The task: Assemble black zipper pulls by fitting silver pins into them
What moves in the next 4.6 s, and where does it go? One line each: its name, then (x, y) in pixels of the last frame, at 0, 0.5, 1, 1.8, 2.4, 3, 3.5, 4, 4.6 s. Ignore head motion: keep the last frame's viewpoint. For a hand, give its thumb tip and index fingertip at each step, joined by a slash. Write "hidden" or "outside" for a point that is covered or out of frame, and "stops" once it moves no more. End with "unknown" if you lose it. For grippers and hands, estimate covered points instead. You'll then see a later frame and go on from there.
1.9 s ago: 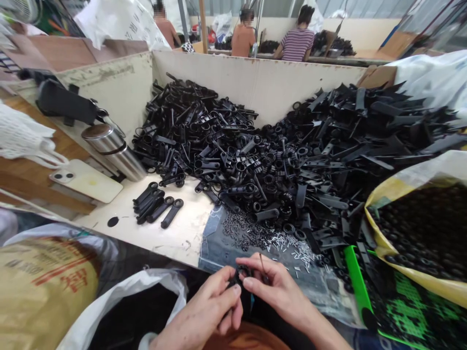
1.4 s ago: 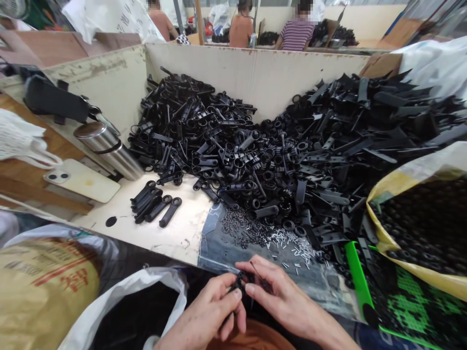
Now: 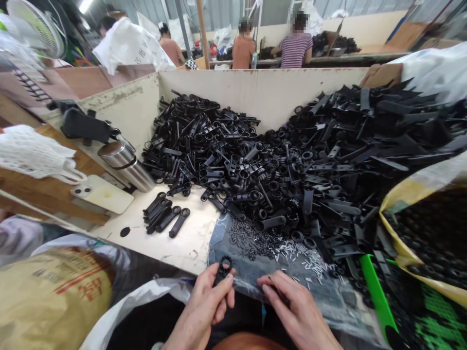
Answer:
black ring-ended zipper pull: (222, 273) (229, 262) (231, 267) (243, 275) (251, 271) (255, 279) (254, 281) (247, 287) (246, 284)
thin metal needle tool: (274, 286) hidden hidden (288, 276) (293, 287) (288, 289) (279, 288) (270, 289) (260, 291)
small silver pin: hidden hidden (287, 268) (264, 280) (268, 275) hidden hidden hidden hidden
left hand: (235, 268)/(231, 268) (229, 263)/(232, 262) (248, 264)/(242, 278) (264, 272)/(258, 289) (270, 270)/(255, 283) (269, 299)/(260, 270) (259, 297)/(261, 281) (253, 290)/(256, 298) (256, 282)/(256, 293)
right hand: (265, 285)/(257, 289) (319, 280)/(310, 279) (291, 265)/(290, 275) (268, 276)/(263, 285) (275, 282)/(267, 278) (273, 281)/(268, 279) (265, 278)/(266, 294) (260, 288)/(254, 299) (274, 304)/(257, 294)

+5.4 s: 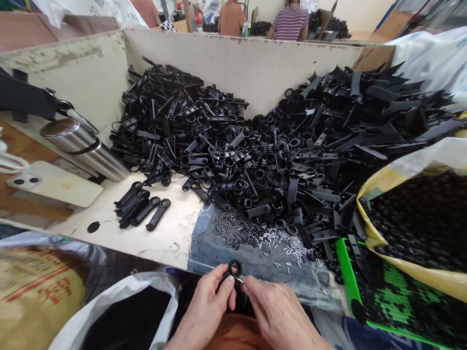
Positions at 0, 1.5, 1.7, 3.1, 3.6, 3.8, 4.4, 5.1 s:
black ring-ended zipper pull: (230, 275) (236, 267) (216, 255) (220, 242) (226, 244) (228, 244) (241, 270) (174, 237)
thin metal needle tool: (239, 280) (243, 282) hidden hidden (259, 269) (261, 262) hidden hidden
flat black plastic cover strip: hidden hidden hidden hidden (234, 268) (237, 267) (244, 289) (178, 244)
left hand: (240, 273)/(238, 284) (229, 276)/(235, 261) (229, 264)/(226, 258) (223, 245)/(225, 237) (227, 248)/(226, 233) (230, 251)/(231, 236) (244, 285)/(249, 275) (175, 231)/(180, 225)
right hand: (253, 290)/(245, 303) (249, 300)/(238, 304) (283, 303)/(267, 302) unknown

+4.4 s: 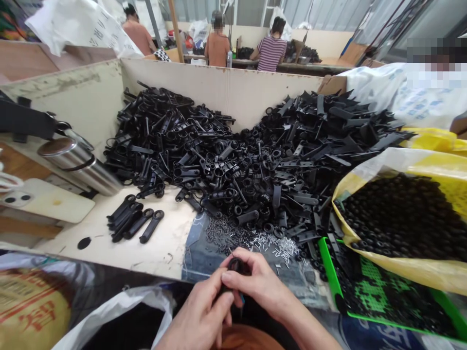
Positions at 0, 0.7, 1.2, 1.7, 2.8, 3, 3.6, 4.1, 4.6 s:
black ring-ended zipper pull: (233, 274) (169, 246) (197, 248) (146, 245) (140, 239) stops
black ring-ended zipper pull: (248, 217) (248, 217) (248, 217) (248, 217) (226, 262) (215, 271) (215, 271) (234, 289) (243, 301)
small black plastic ring: hidden hidden hidden hidden hidden hidden hidden (239, 291) (246, 307)
flat black plastic cover strip: (237, 292) (172, 253) hidden hidden (137, 242) stops
left hand: (236, 286)/(241, 278) (170, 240)/(175, 234) (189, 249)/(194, 241) (148, 242)/(159, 227) (234, 238)/(235, 235) (225, 245)/(227, 243) (220, 251)/(230, 249) (237, 310)/(244, 286) (242, 316)/(250, 290)
right hand: (222, 273)/(222, 274) (189, 257)/(191, 255) (202, 281)/(202, 265) unknown

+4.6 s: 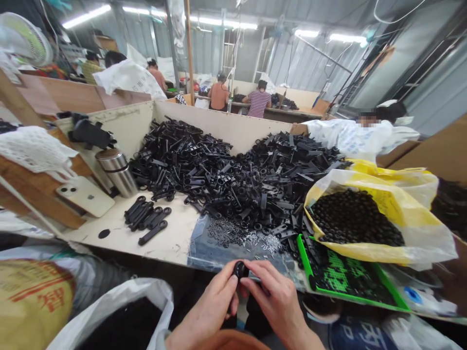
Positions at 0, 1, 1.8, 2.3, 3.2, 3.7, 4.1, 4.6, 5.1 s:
black ring-ended zipper pull: (238, 275) (245, 289) (241, 258) (237, 259) (228, 267) (229, 278) (229, 283) (203, 256) (206, 250)
small black plastic ring: (241, 269) (252, 284) (246, 254) (241, 253) (233, 261) (233, 274) (234, 278) (208, 248) (208, 242)
left hand: (238, 274)/(243, 267) (259, 288)/(261, 282) (246, 263)/(245, 253) (249, 259)/(243, 260) (237, 263)/(233, 268) (238, 281)/(239, 282) (236, 285)/(232, 275) (220, 251)/(210, 253) (221, 243)/(217, 252)
right hand: (248, 277)/(242, 265) (261, 284)/(250, 268) (251, 248)/(241, 246) (245, 247)/(235, 245) (233, 263)/(228, 258) (233, 270)/(234, 274) (233, 271)/(234, 274) (249, 265)/(244, 264) (229, 246)/(227, 249)

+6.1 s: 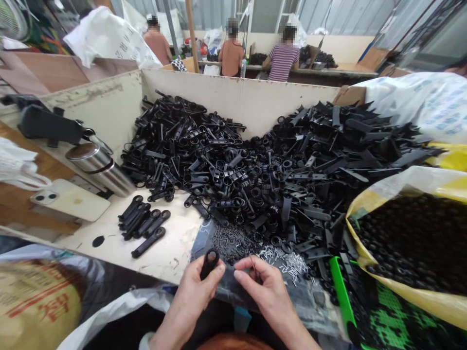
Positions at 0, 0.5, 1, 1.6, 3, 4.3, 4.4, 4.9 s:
black ring-ended zipper pull: (209, 265) (214, 273) (222, 278) (231, 291) (225, 281) (227, 282) (228, 283) (205, 261)
thin metal needle tool: (255, 274) (253, 273) (260, 276) (269, 279) hidden (231, 288) (232, 288) (268, 257)
small black plastic ring: (212, 257) (217, 264) (224, 267) (234, 272) (228, 274) (229, 274) (231, 276) (210, 252)
small silver pin: (233, 269) (232, 275) (239, 278) (249, 280) hidden hidden hidden hidden
left hand: (225, 261)/(223, 267) (232, 268)/(229, 278) (239, 273)/(231, 281) (244, 300)/(244, 285) (233, 278)/(233, 292) (235, 281)/(235, 290) (235, 283)/(235, 284) (218, 260)/(216, 257)
right hand: (236, 271)/(234, 272) (233, 274)/(233, 282) (241, 278)/(239, 279) (251, 281)/(249, 280) (258, 299)/(237, 276) (255, 309)/(237, 286) (249, 306)/(236, 289) (294, 254)/(290, 254)

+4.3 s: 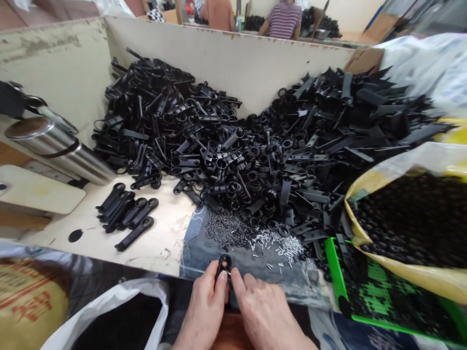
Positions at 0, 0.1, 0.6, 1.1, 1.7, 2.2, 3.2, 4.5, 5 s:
black ring-ended zipper pull: (223, 269) (224, 271) (200, 253) (226, 248) (228, 254) (240, 274) (231, 260) (132, 226) (134, 224)
thin metal needle tool: (228, 274) (228, 274) (267, 243) (314, 205) (250, 265) (241, 251) (244, 232) hidden (214, 248)
small black plastic ring: (225, 262) (228, 264) (205, 243) (222, 231) (226, 242) (242, 266) (237, 249) (135, 212) (135, 210)
flat black plastic cover strip: hidden hidden hidden (296, 200) (238, 270) (240, 290) hidden (131, 231) (133, 230)
left hand: (232, 269)/(231, 277) (232, 271)/(231, 270) (213, 250)/(210, 245) (223, 241)/(233, 230) (232, 255)/(236, 239) (240, 282)/(245, 286) (226, 268)/(233, 277) (139, 234)/(137, 221) (204, 256)/(213, 258)
right hand: (252, 292)/(233, 271) (246, 291)/(233, 274) (295, 241)/(290, 240) (294, 210)/(289, 197) (242, 273)/(233, 257) (234, 272)/(234, 256) (231, 249)/(234, 249) (200, 202)/(197, 206) (209, 250)/(208, 263)

